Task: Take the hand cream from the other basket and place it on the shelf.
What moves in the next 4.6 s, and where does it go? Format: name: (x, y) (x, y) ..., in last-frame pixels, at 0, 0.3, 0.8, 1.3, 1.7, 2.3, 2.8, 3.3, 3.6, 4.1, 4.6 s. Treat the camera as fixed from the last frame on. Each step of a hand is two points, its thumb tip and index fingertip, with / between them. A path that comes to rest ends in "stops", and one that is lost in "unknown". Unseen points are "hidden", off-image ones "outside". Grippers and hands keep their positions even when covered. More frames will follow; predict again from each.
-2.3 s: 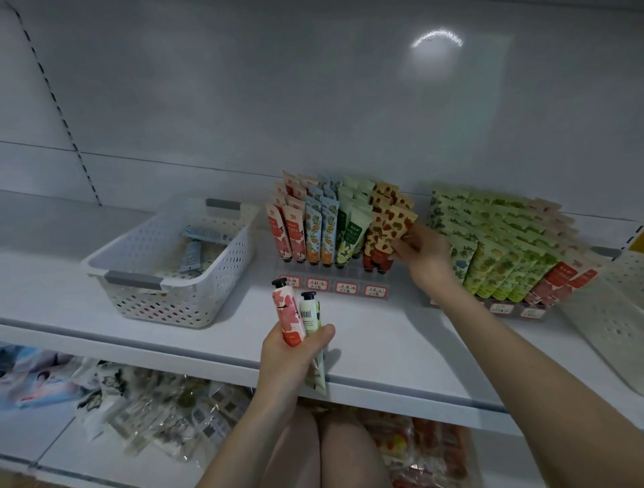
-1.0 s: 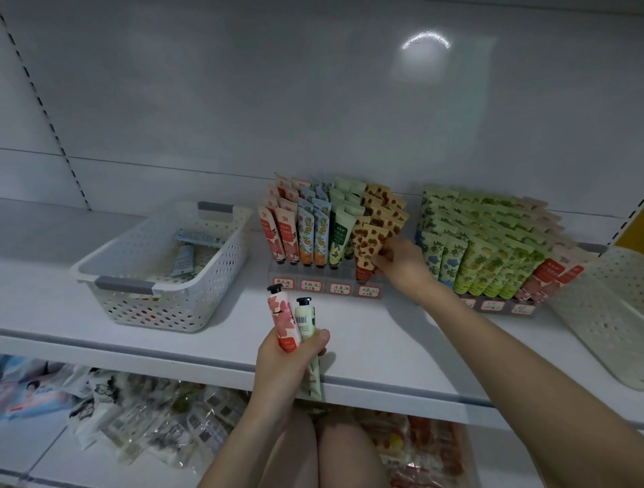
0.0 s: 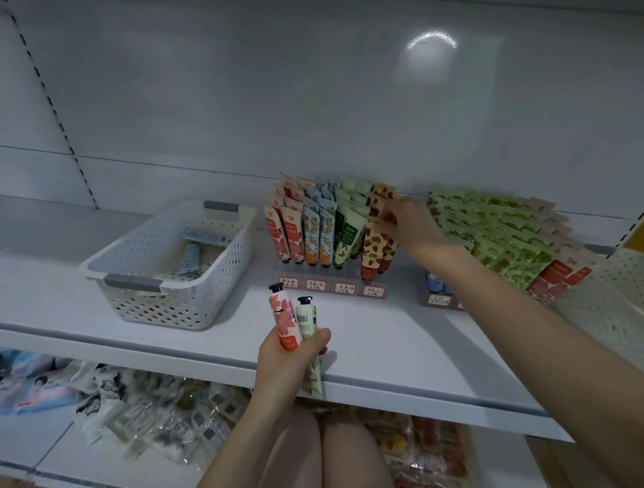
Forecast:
green floral hand cream tube: (310, 341) (308, 342) (311, 342) (313, 341) (317, 333) (327, 300) (327, 318) (379, 296) (420, 220) (418, 186) (391, 193)
pink floral hand cream tube: (286, 324) (284, 325) (286, 324) (289, 322) (291, 312) (254, 313) (252, 300) (289, 278) (332, 212) (366, 201) (349, 198)
left hand: (326, 330)/(319, 331) (325, 331)/(318, 333) (327, 330)/(320, 330) (330, 329)/(322, 329) (337, 320)/(325, 321) (290, 303)/(298, 311) (296, 305)/(285, 292) (322, 284)/(306, 296) (335, 223)/(329, 231) (364, 207)/(357, 204) (342, 207)/(337, 207)
right hand: (378, 221)/(382, 220) (380, 220)/(384, 217) (383, 222)/(387, 212) (382, 225)/(387, 209) (361, 216)/(362, 222) (362, 282)/(352, 270) (361, 338)/(358, 319) (374, 303)/(376, 286) (421, 203)/(428, 207) (435, 167)/(432, 162) (417, 175)/(410, 178)

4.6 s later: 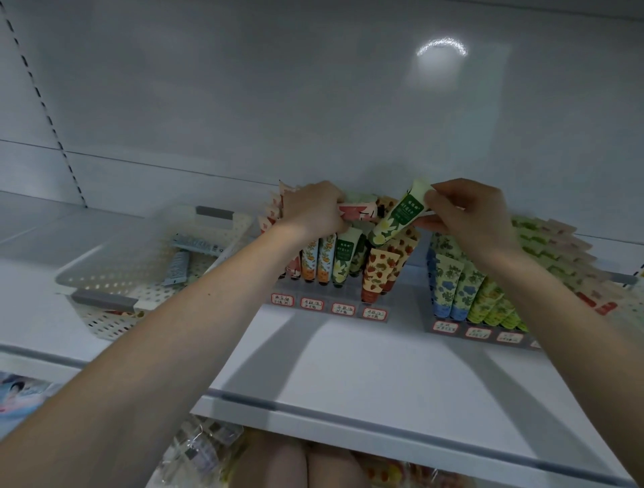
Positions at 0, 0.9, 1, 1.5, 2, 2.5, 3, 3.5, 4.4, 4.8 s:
green floral hand cream tube: (401, 214) (359, 255) stops
pink floral hand cream tube: (352, 212) (347, 211) (345, 211) (350, 194) (324, 238) (330, 306) (312, 359) (277, 250) (269, 259) (265, 259)
left hand: (344, 222)/(339, 222) (340, 225)/(329, 220) (340, 225)/(329, 220) (351, 207)/(335, 210) (352, 266)/(332, 271) (295, 307)/(292, 294) (300, 317)/(310, 309) (264, 341)/(251, 354) (263, 343)/(250, 357) (263, 341)/(250, 351)
right hand: (430, 192)/(421, 195) (372, 224)/(381, 246) (370, 225)/(377, 246) (367, 230)/(378, 245) (371, 182)/(364, 185) (385, 291)/(377, 293) (309, 345)/(310, 333) (284, 239)/(290, 242) (276, 246)/(283, 251) (276, 245)/(284, 248)

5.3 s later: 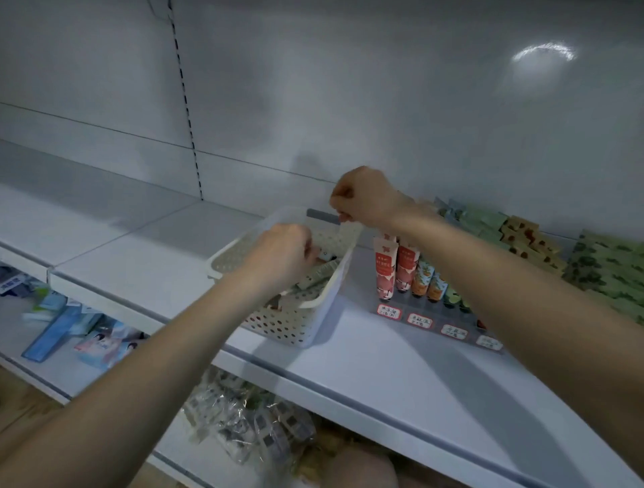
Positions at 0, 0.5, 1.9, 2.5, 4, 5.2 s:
blue and orange hand cream tube: hidden hidden (489, 173) (558, 296) (429, 278) (428, 279)
blue and orange hand cream tube: hidden hidden (308, 214) (421, 319) (389, 338) (390, 347)
green floral hand cream tube: hidden hidden (305, 194) (394, 307) (367, 333) (362, 330)
left hand: (315, 240)/(304, 251) (306, 274)/(306, 261) (305, 214)/(309, 216) (446, 356)/(428, 333) (393, 359)/(391, 346) (392, 354)/(391, 339)
right hand: (337, 198)/(339, 209) (312, 246)/(317, 245) (483, 177)/(470, 180) (535, 294)/(530, 281) (434, 270)/(439, 284) (448, 258)/(446, 265)

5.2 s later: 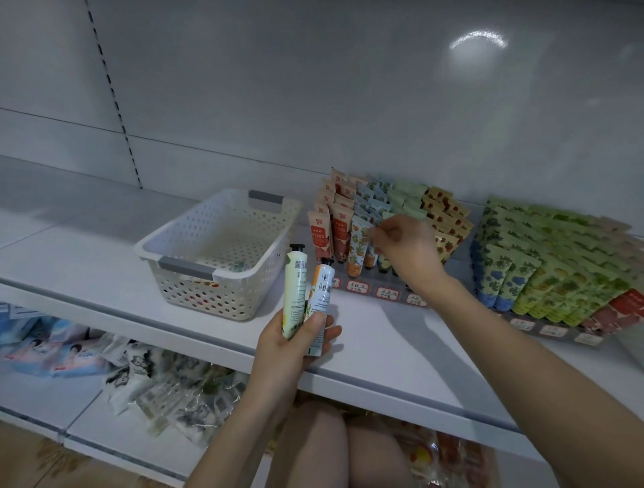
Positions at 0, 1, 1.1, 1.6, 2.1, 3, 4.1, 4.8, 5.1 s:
blue and orange hand cream tube: (319, 305) (376, 324) (381, 331) (412, 245) (378, 244) (375, 250) stops
green floral hand cream tube: (294, 293) (300, 280) (307, 277) (300, 282) (296, 286) (301, 291) (378, 325) (420, 281) (408, 248)
left hand: (320, 311)/(321, 299) (338, 311)/(331, 313) (342, 310)/(336, 314) (324, 306)/(321, 310) (318, 306)/(316, 311) (322, 312)/(321, 317) (352, 314)/(342, 300) (353, 306)/(351, 295) (346, 326)/(332, 332)
right hand: (373, 225)/(373, 232) (402, 338)/(406, 331) (393, 336)/(395, 334) (402, 256)/(409, 261) (376, 254)/(382, 260) (373, 257)/(380, 259) (411, 325)/(407, 313) (416, 295)/(419, 291) (404, 260)/(407, 263)

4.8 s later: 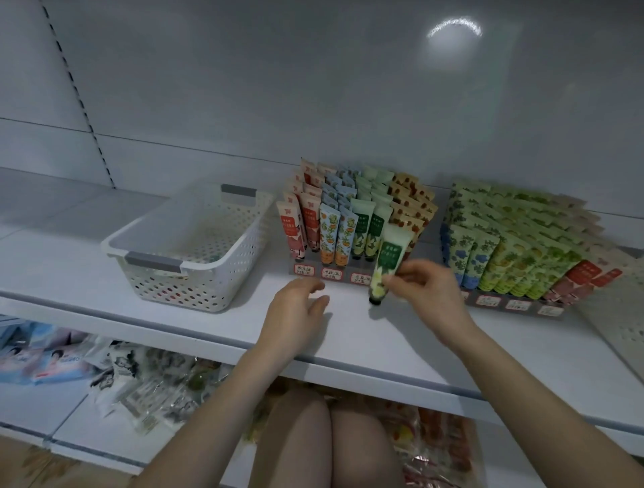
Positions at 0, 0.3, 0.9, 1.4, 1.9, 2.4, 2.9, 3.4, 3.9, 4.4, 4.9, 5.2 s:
green floral hand cream tube: (387, 264) (377, 233) (362, 235) stops
green floral hand cream tube: hidden hidden hidden hidden hidden hidden hidden (230, 262) (222, 241) (250, 128) (347, 205) (404, 225)
pink floral hand cream tube: hidden hidden hidden hidden hidden hidden hidden hidden hidden (178, 161) (308, 251) (331, 285)
yellow and brown nut-print hand cream tube: hidden hidden hidden hidden hidden hidden hidden (210, 268) (203, 266) (152, 178) (284, 268) (312, 305)
left hand: (324, 291)/(323, 282) (319, 311)/(307, 318) (316, 316)/(307, 317) (317, 311)/(309, 308) (317, 305)/(311, 302) (233, 227)/(232, 233) (193, 279)/(205, 276) (196, 284)/(196, 285) (195, 277)/(195, 277) (196, 149)/(187, 151) (335, 249)/(323, 228) (351, 281)/(341, 271)
right hand: (383, 277)/(385, 273) (372, 245)/(376, 247) (362, 243)/(365, 251) (361, 249)/(369, 259) (362, 252)/(368, 262) (290, 183)/(289, 181) (230, 262)/(243, 253) (234, 233)/(234, 236) (223, 229)/(227, 233) (235, 114)/(241, 123) (350, 191)/(350, 202) (409, 216)/(411, 232)

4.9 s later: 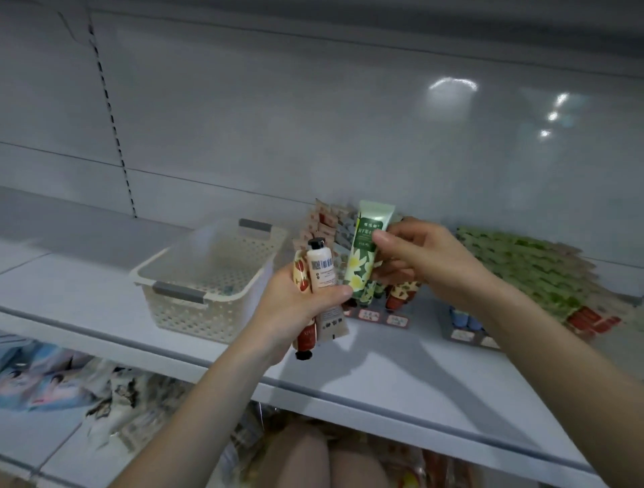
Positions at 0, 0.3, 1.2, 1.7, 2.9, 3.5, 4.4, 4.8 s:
green floral hand cream tube: (364, 250) (412, 267) (385, 279) (385, 281) (379, 289) stops
pink floral hand cream tube: (326, 289) (344, 322) (335, 342) (337, 345) (354, 318) (349, 317) (320, 266) (322, 267)
yellow and brown nut-print hand cream tube: (303, 304) (325, 340) (315, 357) (318, 359) (330, 346) (299, 350) (279, 348) (279, 350)
left hand: (351, 288)/(340, 268) (364, 318)/(353, 309) (348, 335)/(340, 332) (351, 338)/(343, 333) (363, 318)/(354, 307) (329, 320)/(322, 308) (283, 305)/(288, 317) (284, 306)/(288, 316)
right hand: (367, 238)/(366, 246) (418, 259)/(420, 274) (391, 273)/(394, 277) (391, 270)/(396, 278) (368, 348)/(363, 347) (380, 316)/(376, 318) (340, 242)/(332, 251) (337, 238)/(329, 250)

